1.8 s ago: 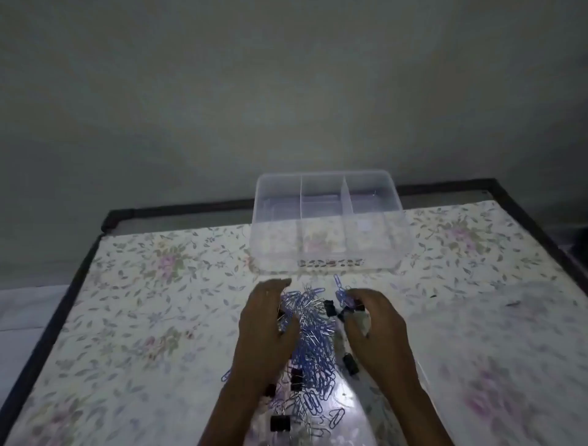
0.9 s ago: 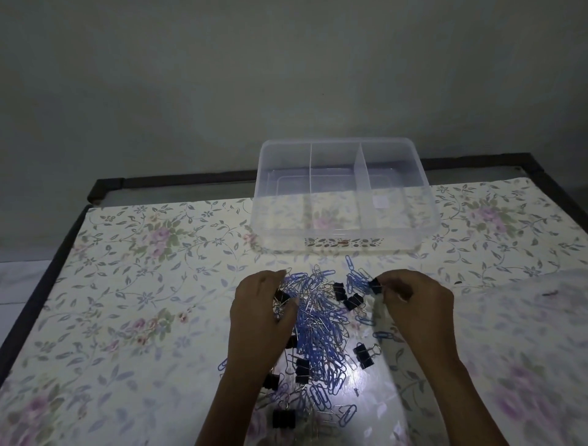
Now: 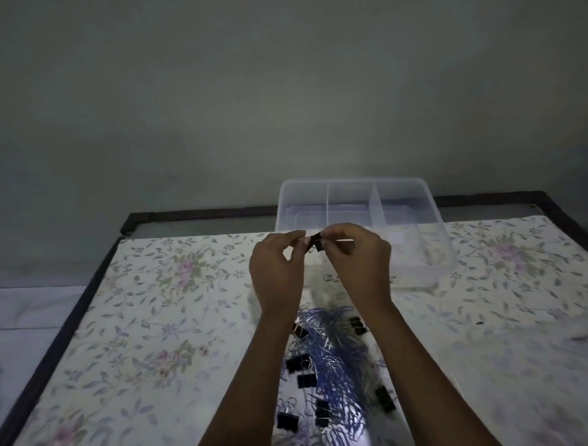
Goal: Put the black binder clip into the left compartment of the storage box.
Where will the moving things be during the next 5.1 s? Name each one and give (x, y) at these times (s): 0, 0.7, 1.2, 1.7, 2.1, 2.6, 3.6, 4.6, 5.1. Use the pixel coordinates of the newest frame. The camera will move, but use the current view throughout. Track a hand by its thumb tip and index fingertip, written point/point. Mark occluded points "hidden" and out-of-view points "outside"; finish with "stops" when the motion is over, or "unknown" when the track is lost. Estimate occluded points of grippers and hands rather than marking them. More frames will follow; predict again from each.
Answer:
black binder clip: (318, 242) (305, 282) stops
black binder clip: (357, 326) (357, 326) (350, 326) (345, 326) (351, 324) (348, 319) hidden hidden hidden
black binder clip: (300, 331) (300, 331) (304, 324) (309, 316) (313, 310) (321, 306) hidden hidden hidden
black binder clip: (384, 398) (384, 398) (384, 398) (384, 398) (384, 398) (384, 398) (384, 398) (360, 341) hidden
black binder clip: (298, 363) (298, 363) (298, 363) (298, 363) (298, 363) (298, 363) (298, 363) (297, 331) (282, 269)
left hand: (305, 236)/(306, 231) (284, 300)/(286, 286) (314, 331)/(304, 325) (307, 310)/(306, 306) (307, 304)/(308, 296) (312, 304)/(315, 301) (285, 272)/(283, 257) (295, 312)/(293, 319) (294, 257)/(295, 254)
right hand: (328, 241)/(323, 233) (362, 307)/(351, 296) (349, 327)/(352, 327) (353, 319)/(348, 318) (365, 325)/(359, 316) (351, 334)/(349, 330) (330, 280)/(328, 258) (364, 342)/(366, 335) (318, 263)/(316, 252)

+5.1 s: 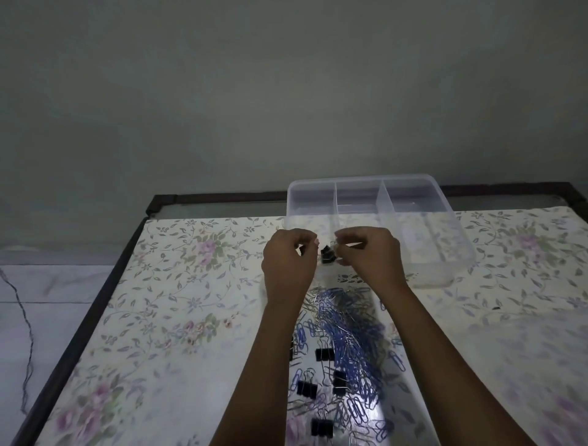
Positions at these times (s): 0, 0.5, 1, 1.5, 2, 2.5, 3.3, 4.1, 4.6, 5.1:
black binder clip: (287, 351) (287, 351) (298, 353) (299, 323) (313, 326) (319, 329) (326, 301) (327, 257) hidden hidden
black binder clip: (324, 354) (324, 354) (321, 358) (330, 321) (345, 323) (345, 330) (352, 310) hidden hidden hidden
left hand: (315, 236)/(316, 234) (293, 339)/(278, 316) (299, 324)/(297, 333) (291, 300)/(294, 310) (308, 301)/(310, 315) (315, 302)/(323, 324) (323, 303)/(320, 309) (311, 258)/(313, 246) (293, 311)/(287, 293) (316, 380)/(311, 376)
right hand: (338, 244)/(337, 233) (322, 345)/(318, 319) (318, 337)/(317, 336) (331, 319)/(335, 323) (340, 310)/(336, 310) (312, 342)/(317, 323) (327, 295)/(326, 314) (367, 224)/(342, 215) (342, 269)/(335, 267) (336, 393)/(326, 360)

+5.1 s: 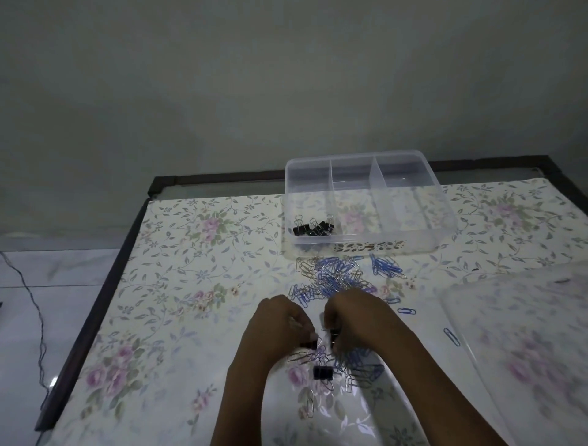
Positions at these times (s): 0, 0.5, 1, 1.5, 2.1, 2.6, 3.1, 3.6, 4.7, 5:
black binder clip: (310, 343) (312, 334) (317, 243) (310, 227) hidden hidden hidden hidden hidden hidden
black binder clip: (335, 338) (336, 312) (332, 234) (324, 219) stops
black binder clip: (285, 339) (285, 339) (285, 339) (285, 339) (290, 346) (290, 316) (293, 294) (297, 286) hidden hidden
black binder clip: (322, 372) (322, 372) (322, 372) (322, 372) (322, 372) (307, 338) (310, 300) hidden (300, 291) (301, 293)
left hand: (316, 334)/(312, 331) (318, 319)/(314, 323) (304, 228)/(308, 233) (296, 221)/(298, 214) (287, 347)/(286, 333) (288, 298)/(284, 312) (292, 282)/(291, 289) (295, 277)/(293, 278) (293, 285)/(297, 282) (288, 282)/(294, 278)
right hand: (334, 345)/(325, 319) (335, 308)/(338, 313) (343, 235)/(339, 233) (342, 217)/(332, 214) (321, 375)/(311, 352) (313, 332)/(313, 332) (307, 298)/(310, 290) (298, 292)/(301, 295) (302, 295)/(303, 292) (302, 297)/(305, 296)

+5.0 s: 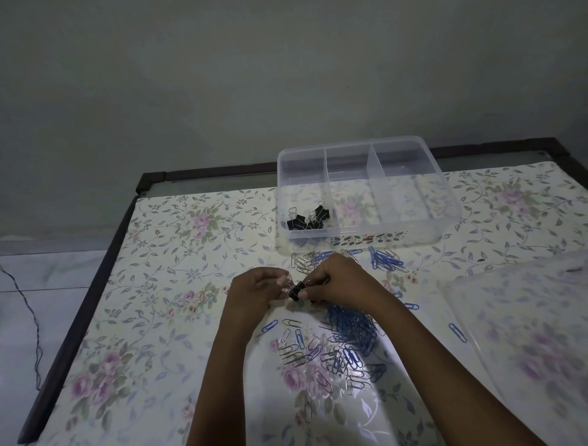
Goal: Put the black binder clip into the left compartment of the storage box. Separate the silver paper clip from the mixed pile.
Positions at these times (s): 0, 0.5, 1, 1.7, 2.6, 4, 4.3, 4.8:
black binder clip: hidden hidden (311, 209) (295, 210) stops
black binder clip: (297, 291) (297, 282) (322, 215) (321, 203) stops
pile of blue and silver paper clips: (347, 326) (347, 326) (347, 326) (347, 326) (350, 322) (337, 281) stops
left hand: (282, 279)/(288, 275) (293, 266)/(295, 266) (302, 200)/(288, 196) (310, 228)/(311, 218) (364, 364)/(340, 299) (341, 317)/(334, 283) (329, 305)/(322, 287) (346, 306)/(339, 285)
right hand: (298, 294)/(301, 293) (299, 284)/(307, 289) (321, 223)/(335, 198) (378, 245)/(373, 237) (366, 329)/(388, 284) (362, 295)/(355, 276) (364, 295)/(350, 290) (378, 291)/(363, 288)

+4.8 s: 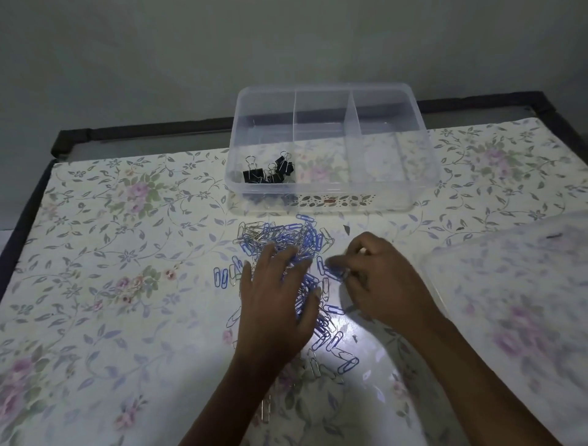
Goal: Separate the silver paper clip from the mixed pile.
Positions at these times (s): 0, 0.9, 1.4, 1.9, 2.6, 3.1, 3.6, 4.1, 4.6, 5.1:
left hand: (312, 287)/(305, 263) (331, 302)/(331, 291) (340, 307)/(339, 278) (309, 283)/(305, 261) (318, 289)/(308, 252) (318, 288)/(314, 264) (305, 277)/(293, 251) (302, 274)/(291, 250) (303, 273)/(292, 248) (310, 276)/(299, 243)
right hand: (348, 268)/(331, 265) (360, 263)/(335, 259) (365, 263)/(336, 257) (348, 267)/(325, 265) (339, 272)/(321, 239) (342, 273)/(322, 252) (343, 270)/(331, 260) (325, 262)/(314, 241) (336, 258)/(326, 258) (347, 263)/(336, 271)

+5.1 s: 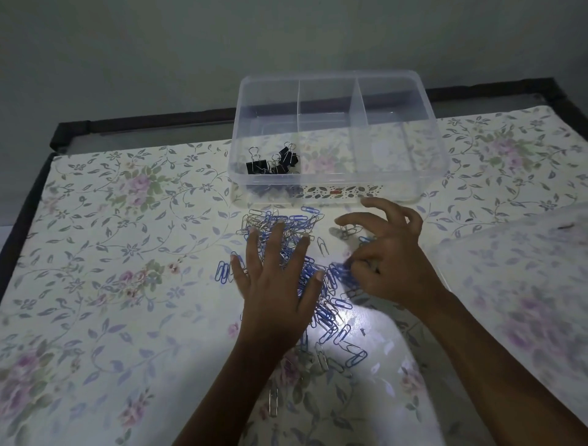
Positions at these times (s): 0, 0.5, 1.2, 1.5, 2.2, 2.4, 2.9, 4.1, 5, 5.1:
blue paper clip: hidden hidden (443, 308) (402, 286) hidden hidden hidden hidden hidden hidden
left hand: (317, 269)/(304, 235) (323, 280)/(320, 242) (327, 283)/(327, 253) (335, 285)/(330, 252) (343, 278)/(315, 239) (340, 290)/(310, 234) (338, 289)/(309, 233) (315, 272)/(298, 227) (310, 270)/(292, 225) (308, 270)/(295, 230)
right hand: (354, 256)/(342, 264) (387, 234)/(376, 225) (440, 316)/(448, 293) (396, 298)/(417, 280) (339, 271)/(348, 239) (339, 266)/(347, 235) (351, 262)/(345, 237) (321, 256)/(315, 230) (320, 254)/(308, 238) (328, 246)/(321, 242)

